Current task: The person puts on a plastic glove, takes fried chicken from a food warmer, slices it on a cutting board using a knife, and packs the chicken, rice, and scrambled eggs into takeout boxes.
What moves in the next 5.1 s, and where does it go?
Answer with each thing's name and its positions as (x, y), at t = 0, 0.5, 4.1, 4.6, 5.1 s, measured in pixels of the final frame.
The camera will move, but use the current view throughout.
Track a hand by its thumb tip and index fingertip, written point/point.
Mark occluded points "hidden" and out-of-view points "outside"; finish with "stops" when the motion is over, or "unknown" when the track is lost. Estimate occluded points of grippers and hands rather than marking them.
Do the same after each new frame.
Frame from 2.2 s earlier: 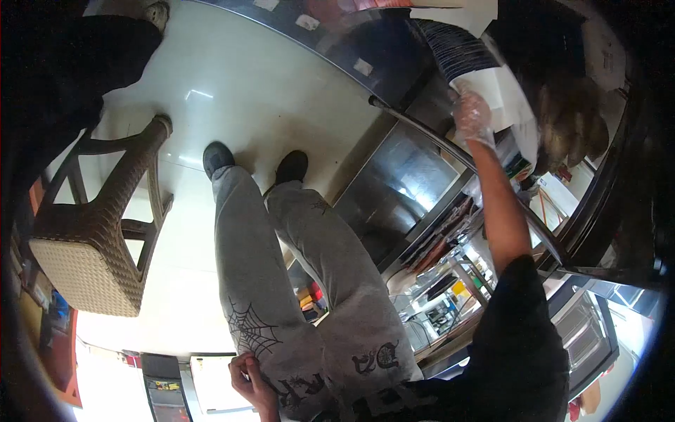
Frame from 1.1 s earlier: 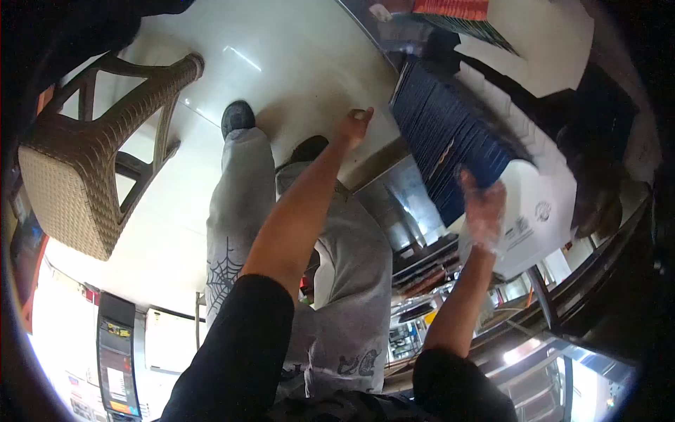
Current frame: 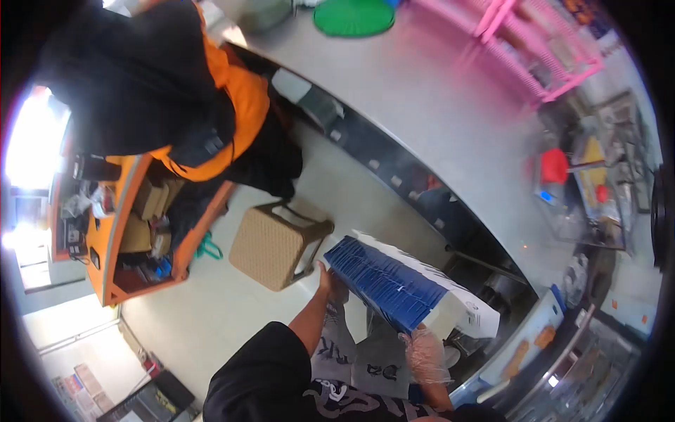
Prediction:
stack of navy blue takeout boxes: (406, 287) (461, 286) hidden hidden hidden
left hand: (316, 258)/(339, 262) (382, 322)/(404, 327) unknown
right hand: (405, 339)/(410, 334) outside unknown

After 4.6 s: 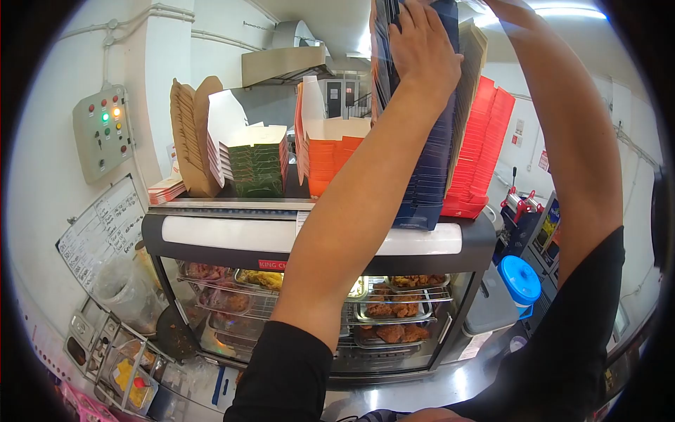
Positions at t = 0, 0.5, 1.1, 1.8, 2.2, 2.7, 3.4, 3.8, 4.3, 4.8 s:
navy and orange takeout box with white interior: hidden hidden (458, 409) (439, 417) (397, 417) (393, 414) (393, 408) stops
navy and orange takeout box with white interior: hidden hidden hidden hidden (502, 387) (444, 403) (442, 398) stops
round blue lid: (520, 279) (520, 279) (520, 279) (520, 279) (520, 279) (520, 279) (520, 279) (514, 280) (515, 262) (485, 294)

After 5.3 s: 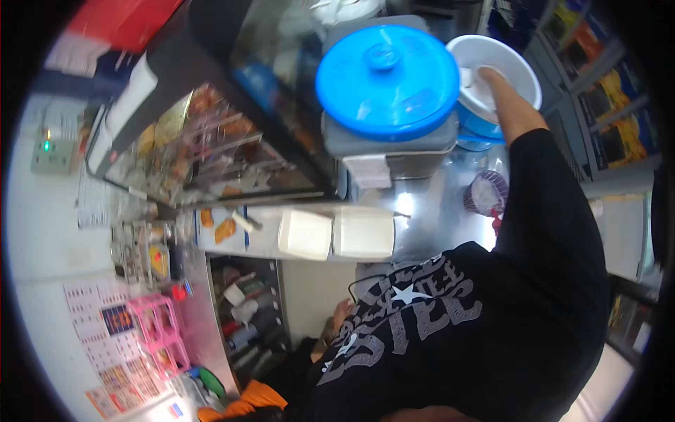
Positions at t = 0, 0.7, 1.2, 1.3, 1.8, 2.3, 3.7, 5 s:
wrapped white rice ball: hidden (521, 45) (350, 241) (352, 239) (364, 235) stops
oblong fried chicken cutlet: (225, 230) (225, 230) (225, 230) (225, 230) hidden hidden (217, 230) (323, 236)
left hand: (355, 305)/(349, 298) (352, 310)/(356, 310) (352, 262)/(346, 254) (354, 260)/(348, 254) (354, 260)/(349, 252) (331, 271)/(326, 264) (195, 251)/(197, 248) (207, 246)/(213, 242)
right hand: (468, 70)/(480, 68) (529, 42)/(502, 28) (354, 250)/(346, 233) (357, 244)/(347, 230) (472, 81)/(476, 73) (497, 85)/(497, 78) (211, 239)/(216, 219) (314, 239)/(320, 226)

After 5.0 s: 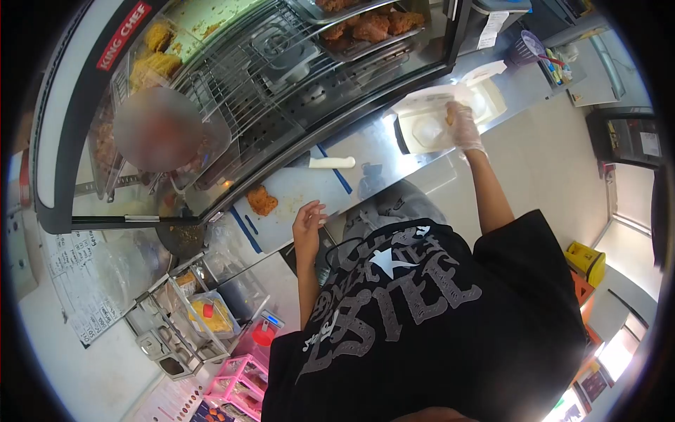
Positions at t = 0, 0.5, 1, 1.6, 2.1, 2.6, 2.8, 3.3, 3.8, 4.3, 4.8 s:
rounded fried chicken cutlet: (262, 200) (262, 200) (262, 200) (261, 199) (288, 202) stops
white-handled knife: (311, 162) (311, 162) (311, 162) (318, 159) (362, 221) (310, 224) (315, 223) (293, 207) (292, 214) (296, 203) (296, 204)
left hand: (317, 210)/(318, 203) (342, 181)/(342, 176) (349, 184)/(347, 178) (259, 208)/(244, 209) (278, 208)/(268, 199) (285, 223)/(278, 212) (287, 222)/(280, 210) (286, 221)/(281, 210) (285, 221)/(279, 213) (330, 208)/(325, 204) (327, 205)/(320, 204)
right hand: (446, 123)/(446, 105) (446, 120)/(446, 114) (442, 118)/(443, 119) (335, 157)/(333, 155) (366, 229)/(370, 217) (345, 247)/(341, 228) (349, 249)/(348, 231) (319, 228)/(326, 218) (323, 235)/(332, 221) (336, 232)/(346, 216) (331, 228)/(341, 216)

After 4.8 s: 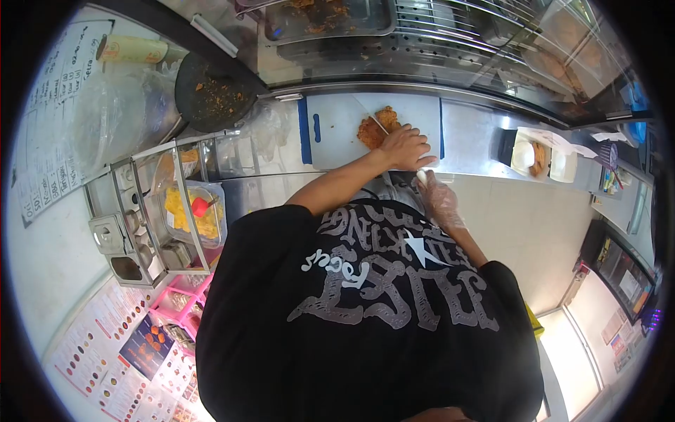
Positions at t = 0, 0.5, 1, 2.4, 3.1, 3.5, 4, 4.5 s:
white-handled knife: (390, 137) (399, 133) (399, 131) (380, 156) (397, 156) (406, 164) (389, 165) (397, 164)
left hand: (433, 161)/(421, 154) (442, 166)/(427, 159) (440, 159)/(422, 154) (427, 183)/(408, 178) (409, 170)/(398, 173) (352, 146)/(341, 133) (362, 147)/(352, 128) (370, 152)/(361, 136)
right hand: (416, 182)/(428, 176) (424, 186)/(435, 177) (422, 178)/(434, 171) (408, 203)/(418, 192) (420, 205)/(430, 199) (429, 204)/(439, 194) (408, 202)/(418, 195) (416, 201)/(427, 194)

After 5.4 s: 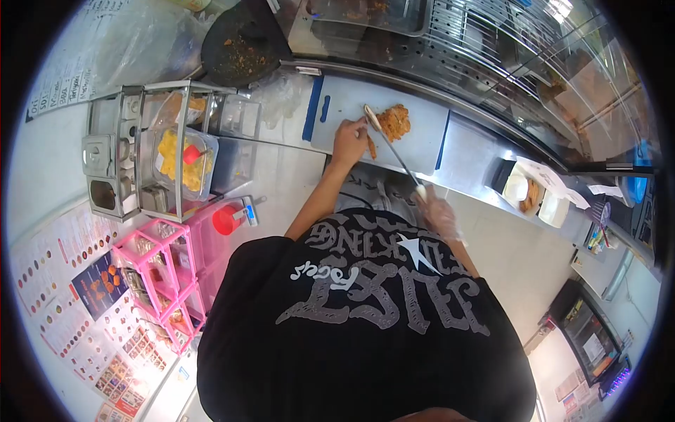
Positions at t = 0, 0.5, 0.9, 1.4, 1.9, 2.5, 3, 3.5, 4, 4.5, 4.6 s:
rounded fried chicken cutlet: (389, 123) (388, 125) (389, 125) (377, 119) (387, 121) (539, 209) (578, 215) (580, 229) (583, 246) stops
white-handled knife: (402, 162) (437, 166) (429, 133) stops
left hand: (365, 131)/(363, 119) (372, 148)/(360, 124) (354, 162)/(348, 151) (323, 175)/(324, 167) (308, 170)/(311, 164) (370, 152)/(372, 145) (483, 181)/(480, 173) (513, 181)/(508, 170) (507, 176)/(507, 158) (500, 170)/(500, 156) (498, 169)/(499, 156)
right hand: (415, 194)/(426, 188) (456, 199)/(464, 192) (437, 161)/(441, 142) (358, 135)/(363, 111) (371, 131)/(376, 119) (533, 188)/(524, 184) (559, 201)/(563, 200) (566, 207)/(566, 207) (562, 199)/(559, 198) (565, 211)/(560, 203) (564, 212)/(559, 205)

